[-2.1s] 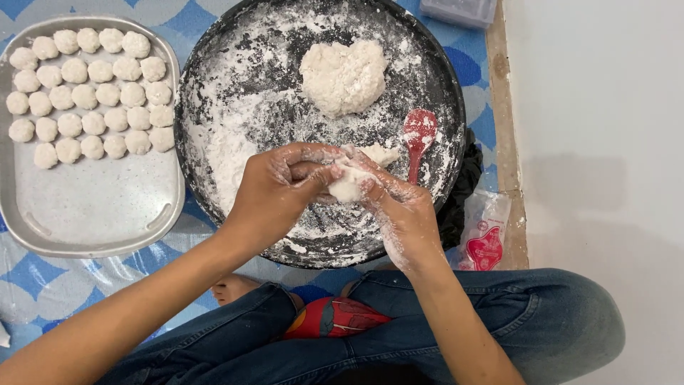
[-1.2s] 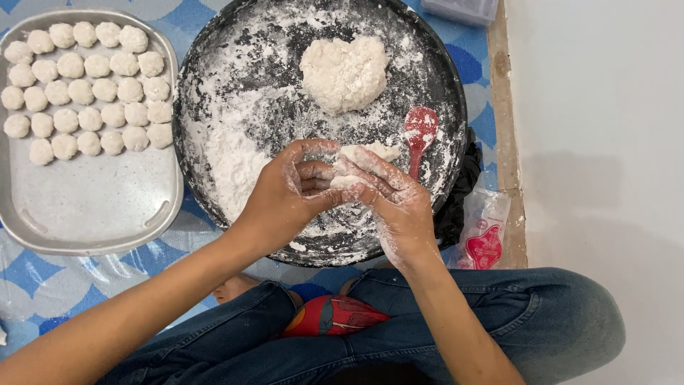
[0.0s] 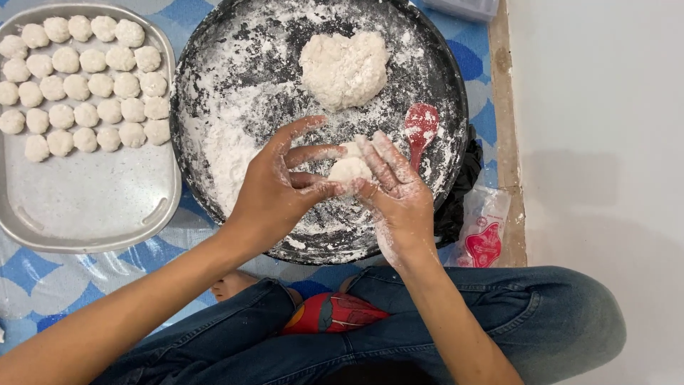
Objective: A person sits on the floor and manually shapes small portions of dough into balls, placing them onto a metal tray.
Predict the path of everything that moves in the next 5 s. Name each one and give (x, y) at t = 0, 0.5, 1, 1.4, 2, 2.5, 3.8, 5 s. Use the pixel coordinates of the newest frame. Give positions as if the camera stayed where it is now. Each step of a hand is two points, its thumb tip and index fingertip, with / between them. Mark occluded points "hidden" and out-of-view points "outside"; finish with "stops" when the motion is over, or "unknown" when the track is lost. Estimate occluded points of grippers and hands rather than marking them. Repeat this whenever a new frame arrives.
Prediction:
round dough ball: (349, 174) (360, 173) (341, 176) (327, 169) (273, 167) (188, 155) (5, 132) outside
left hand: (335, 193)/(323, 120) (341, 197)/(332, 161) (327, 177)/(332, 162) (315, 166)/(317, 148) (272, 168)/(277, 148) (195, 163)/(192, 131) (25, 144)/(22, 120) (141, 158)/(157, 161)
right hand: (359, 185)/(378, 140) (362, 170)/(381, 141) (362, 179)/(391, 133) (341, 165)/(367, 129) (283, 163)/(320, 124) (222, 159)/(228, 142) (40, 173)/(66, 145) (244, 179)/(242, 170)

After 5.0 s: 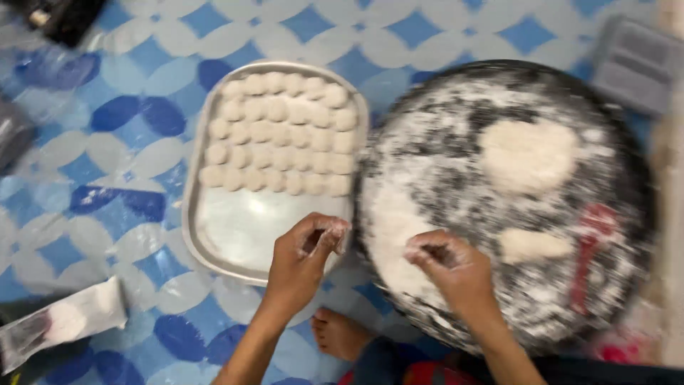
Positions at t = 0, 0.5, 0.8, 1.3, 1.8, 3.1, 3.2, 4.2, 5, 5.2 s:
left hand: (339, 231)/(347, 232) (532, 300)/(550, 275) (511, 312)/(530, 307) (494, 296)/(493, 300) (480, 285)/(487, 295) (459, 252)/(479, 246) (458, 246)/(473, 241) (456, 208)/(451, 214) (473, 219)/(476, 216) (476, 223)/(478, 223)
right hand: (414, 257)/(414, 247) (596, 278)/(519, 240) (579, 274)/(513, 255) (580, 277)/(499, 264) (563, 278)/(494, 266) (634, 290)/(556, 252) (631, 291)/(553, 251) (603, 278)/(545, 247) (547, 281)/(528, 247) (536, 277)/(524, 245)

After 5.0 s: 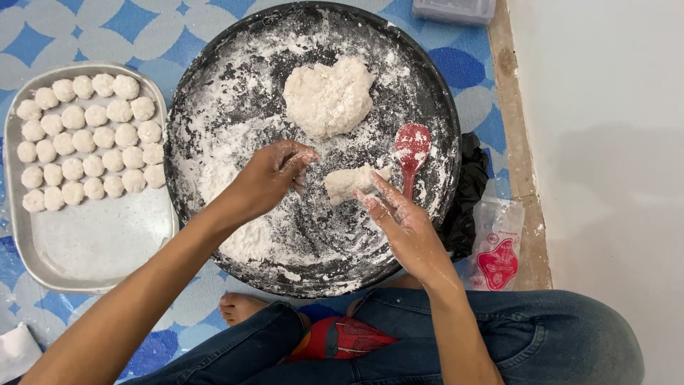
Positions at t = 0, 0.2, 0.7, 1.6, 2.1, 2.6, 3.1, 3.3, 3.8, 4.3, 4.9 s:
short dough log: (353, 183) (353, 183) (353, 183) (353, 183) (353, 183) (368, 180) (375, 176) (378, 177) (375, 178) (370, 180) (360, 180)
small pinch of dough: hidden hidden hidden hidden hidden hidden hidden hidden (412, 175) (396, 159) (350, 167)
left hand: (301, 162)/(316, 158) (305, 165)/(321, 164) (313, 185)/(324, 174) (314, 170)/(312, 166) (321, 179)/(330, 160) (354, 186)/(377, 171) (367, 180)/(380, 160) (365, 184)/(378, 169) (357, 180)/(374, 160) (375, 159)/(379, 118) (334, 137)/(351, 150)
right hand: (368, 203)/(369, 176) (367, 202)/(371, 175) (372, 198)/(382, 170) (374, 199)/(383, 170) (388, 203)/(398, 170) (390, 190)/(387, 153) (372, 192)/(390, 152) (378, 188)/(386, 161) (404, 190)/(420, 162) (374, 215)/(417, 130) (363, 216)/(368, 147)

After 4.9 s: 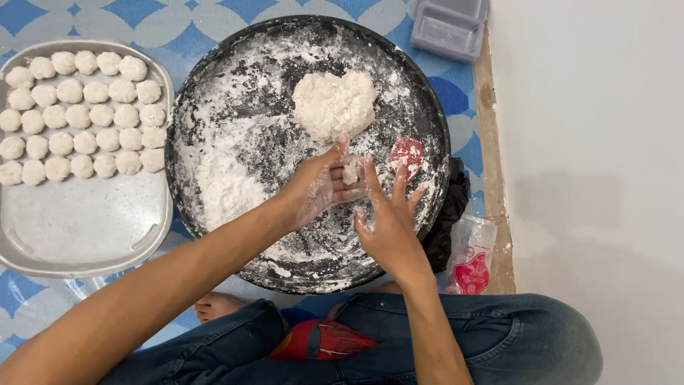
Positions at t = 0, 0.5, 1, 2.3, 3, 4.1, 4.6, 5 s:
small pinch of dough: (351, 172) (333, 168) hidden (257, 134) (248, 135) hidden hidden hidden
left hand: (341, 141)/(351, 158) (316, 139)/(320, 136) (327, 151)/(336, 167) (273, 137)/(275, 116) (249, 146)/(235, 86) (262, 139)/(251, 106) (236, 133)/(250, 101) (237, 107)/(238, 93)
right hand: (360, 218)/(372, 154) (345, 203)/(352, 152) (301, 214)/(308, 175) (342, 204)/(354, 171) (344, 207)/(354, 174) (344, 211)/(352, 179) stops

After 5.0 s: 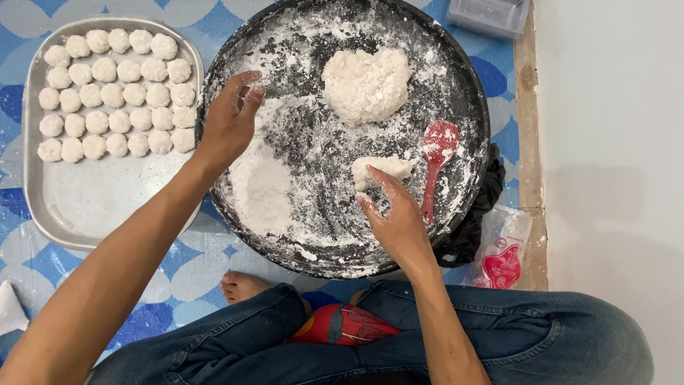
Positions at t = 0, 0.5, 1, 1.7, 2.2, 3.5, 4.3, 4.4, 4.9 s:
left hand: (256, 87)/(257, 72) (244, 88)/(231, 48) (304, 189)/(297, 137) (279, 168)/(235, 128) (294, 162)/(237, 131) (271, 143)/(263, 104) (287, 136)/(240, 80) (301, 142)/(273, 95) (302, 160)/(278, 119)
right hand: (361, 201)/(370, 167) (359, 203)/(368, 171) (364, 200)/(371, 170) (365, 200)/(370, 171) (364, 200)/(370, 172) (368, 199)/(373, 169) (366, 202)/(373, 173) (367, 201)/(372, 170) (387, 190)/(392, 165)

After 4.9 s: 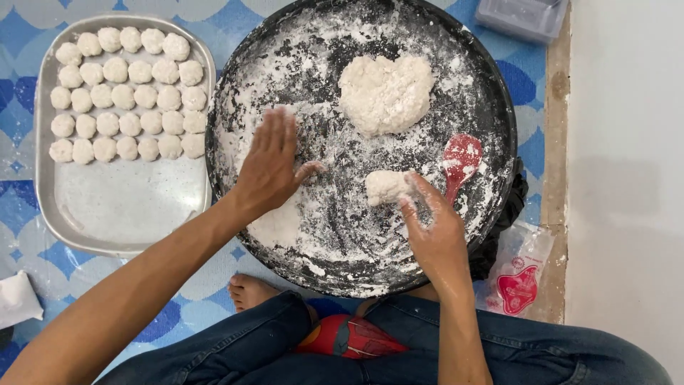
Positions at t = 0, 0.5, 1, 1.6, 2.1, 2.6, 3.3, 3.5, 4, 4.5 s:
short dough log: (390, 187) (403, 183) (405, 180) (381, 185) (385, 195) (375, 244) (356, 154) (360, 147) (308, 83) (289, 93)
left hand: (316, 161)/(293, 117) (376, 217)/(381, 163) (376, 186)/(393, 161) (354, 206)/(369, 163) (351, 210)/(364, 161) (350, 206)/(363, 160) (320, 129)/(299, 64) (280, 104)/(285, 72) (278, 107)/(287, 74) (291, 121)/(272, 79)
right hand: (406, 202)/(412, 174) (433, 209)/(443, 162) (426, 212)/(432, 163) (367, 219)/(371, 161) (364, 234)/(387, 179) (361, 271)/(371, 227) (361, 82)/(369, 34) (343, 164)/(389, 125) (330, 100)/(313, 67) (281, 86)/(289, 57)

